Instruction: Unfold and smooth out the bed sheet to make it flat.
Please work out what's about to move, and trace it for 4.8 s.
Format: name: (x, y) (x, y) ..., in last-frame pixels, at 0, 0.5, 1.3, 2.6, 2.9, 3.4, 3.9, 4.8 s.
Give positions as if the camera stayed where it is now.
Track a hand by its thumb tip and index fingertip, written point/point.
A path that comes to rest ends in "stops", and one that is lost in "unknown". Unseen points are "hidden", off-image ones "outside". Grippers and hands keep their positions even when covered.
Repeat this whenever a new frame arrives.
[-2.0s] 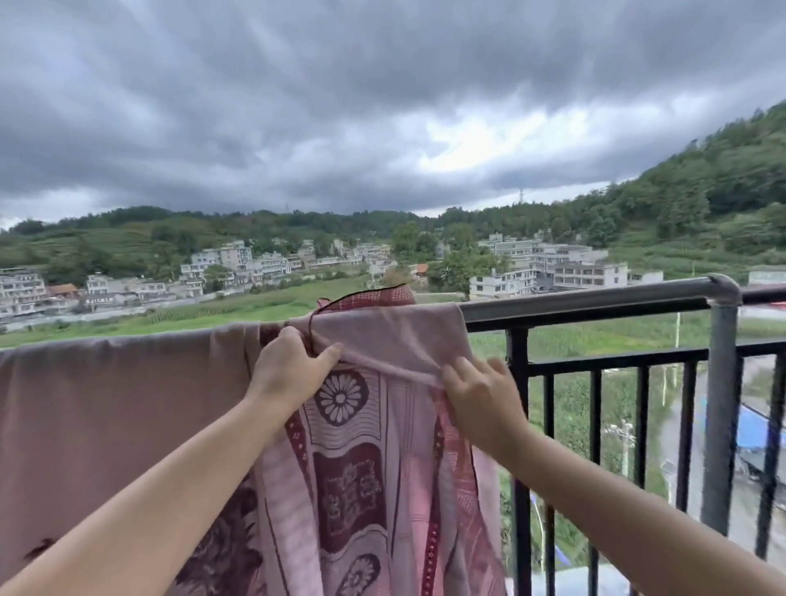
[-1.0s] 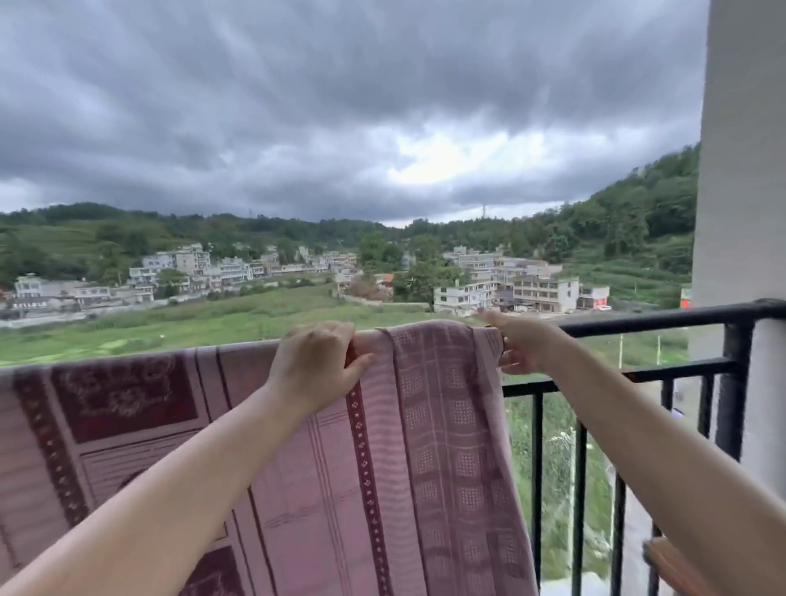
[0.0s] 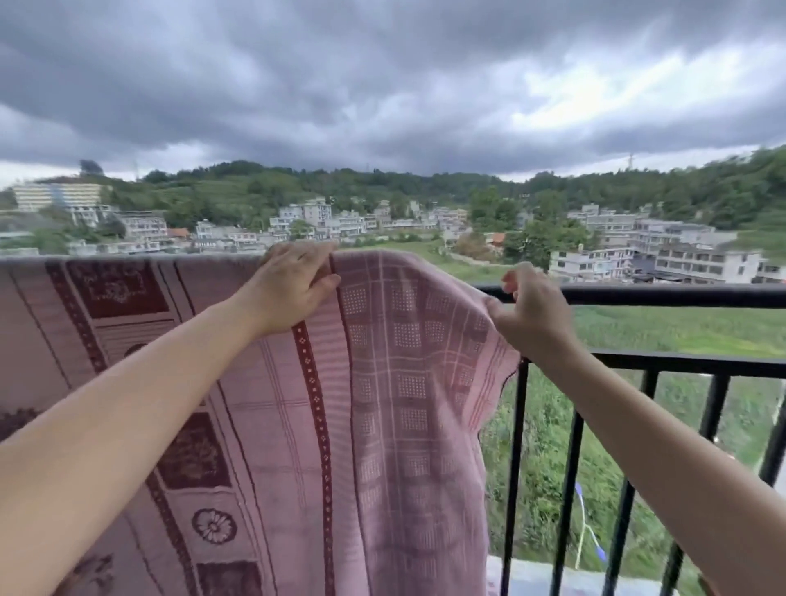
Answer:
pink floral bed sheet: (258, 424) (86, 499) (86, 499) outside outside outside outside outside
left hand: (338, 279)/(335, 245) outside outside outside outside outside outside outside
right hand: (487, 295)/(500, 287) (98, 453)/(100, 415) outside outside outside outside outside outside

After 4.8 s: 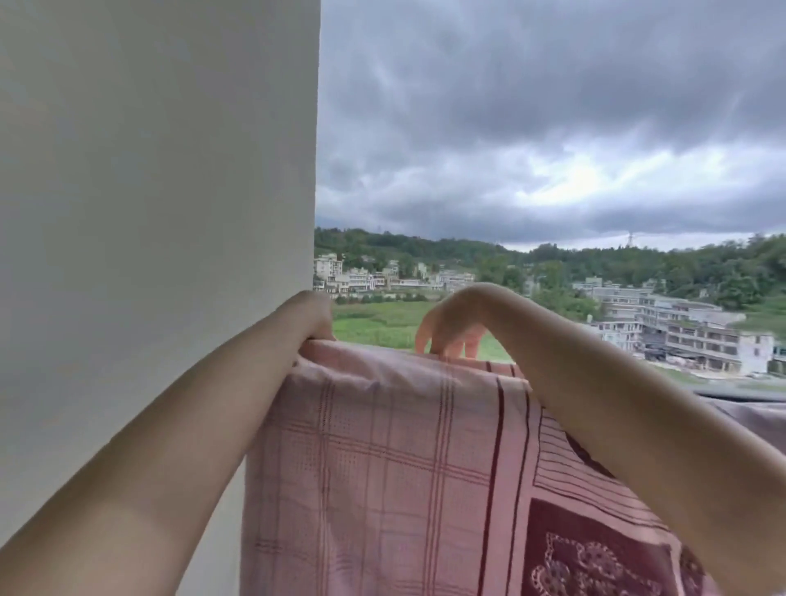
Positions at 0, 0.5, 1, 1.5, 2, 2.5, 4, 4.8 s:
pink floral bed sheet: (454, 479) (516, 531) (625, 595) outside outside outside (735, 589) (578, 538)
left hand: (332, 347)/(322, 337) (319, 323)/(316, 332) (588, 428)/(548, 348) outside outside outside (739, 437)/(600, 394) (332, 371)/(338, 376)
right hand: (436, 368)/(427, 362) (454, 414)/(501, 420) outside outside outside outside outside (663, 396)/(670, 410)

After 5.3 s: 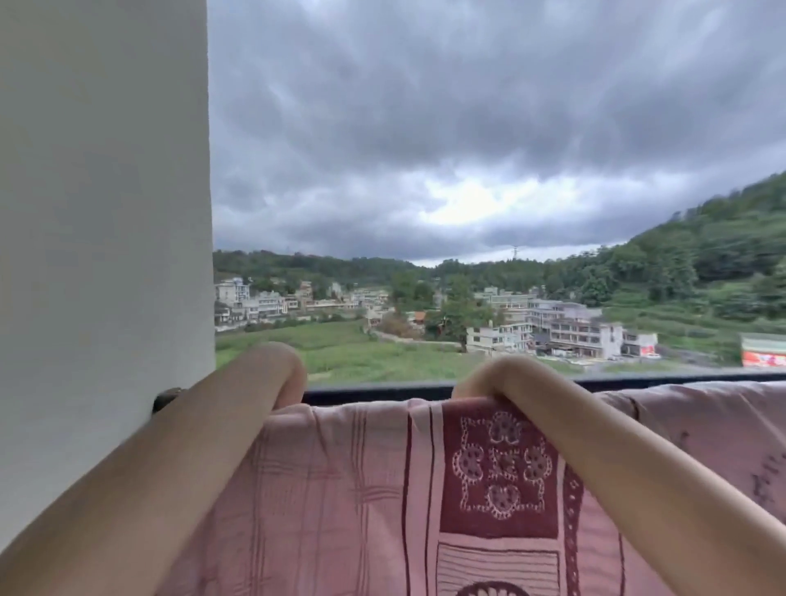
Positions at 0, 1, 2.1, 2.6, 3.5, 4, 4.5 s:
pink floral bed sheet: (454, 492) outside outside outside outside outside outside
left hand: (281, 405)/(265, 409) outside outside outside outside outside outside
right hand: (445, 430)/(460, 445) outside outside outside outside outside outside

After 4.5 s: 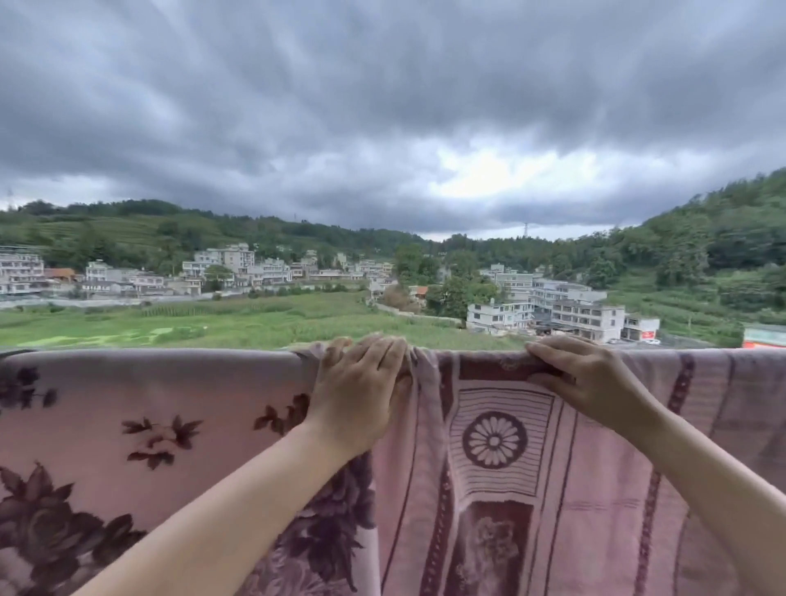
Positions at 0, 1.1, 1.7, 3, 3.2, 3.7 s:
pink floral bed sheet: (411, 479) (651, 469) (763, 480) outside outside outside
left hand: (401, 372)/(399, 330) (646, 345)/(598, 307) (740, 360)/(643, 325) (779, 405)/(779, 348) (779, 428)/(779, 365) (777, 491)/(744, 428)
right hand: (521, 369)/(525, 351) (661, 304)/(673, 323) outside outside outside outside

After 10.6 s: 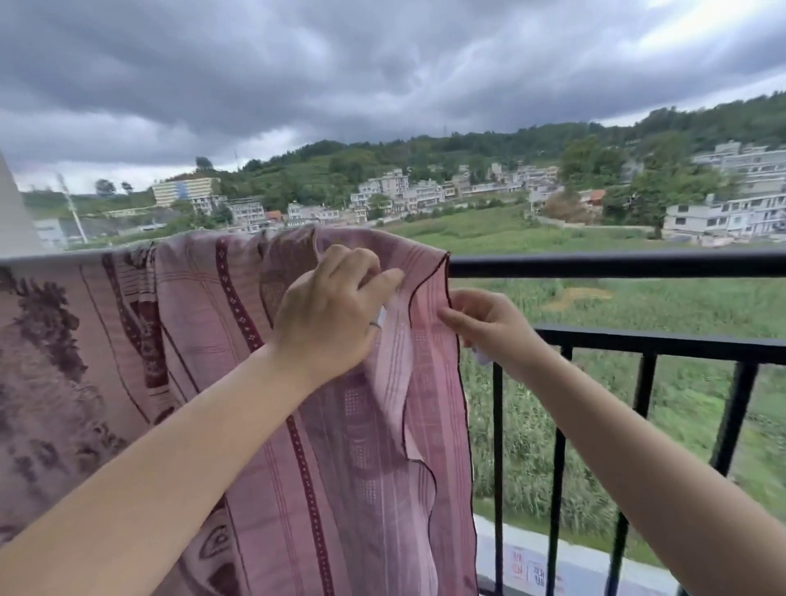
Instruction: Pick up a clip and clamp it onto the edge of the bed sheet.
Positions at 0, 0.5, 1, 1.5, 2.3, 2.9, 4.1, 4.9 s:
pink floral bed sheet: (270, 424) (259, 425) (292, 423) (306, 418) (284, 427) (306, 426) (300, 416) (312, 432)
pale gray plastic clip: (379, 318) (403, 372) (424, 421) (443, 465) (433, 485) (449, 496) (419, 499) (434, 560)
pale gray plastic clip: (481, 356) (500, 423) (518, 488) (535, 551) (474, 543) (488, 509) (470, 514) (471, 515)
left hand: (367, 305)/(385, 275) (349, 487)/(374, 489) (376, 471)/(390, 492) (451, 466)/(446, 458) (423, 482)/(420, 481) (406, 490)/(440, 503) (419, 493)/(423, 484) (438, 534)/(453, 516)
right hand: (436, 309)/(425, 310) (396, 540)/(397, 504) (441, 518)/(457, 551) (506, 533)/(504, 522) (460, 550)/(475, 545) (461, 510)/(474, 501) (452, 520)/(464, 511) (474, 552)/(483, 502)

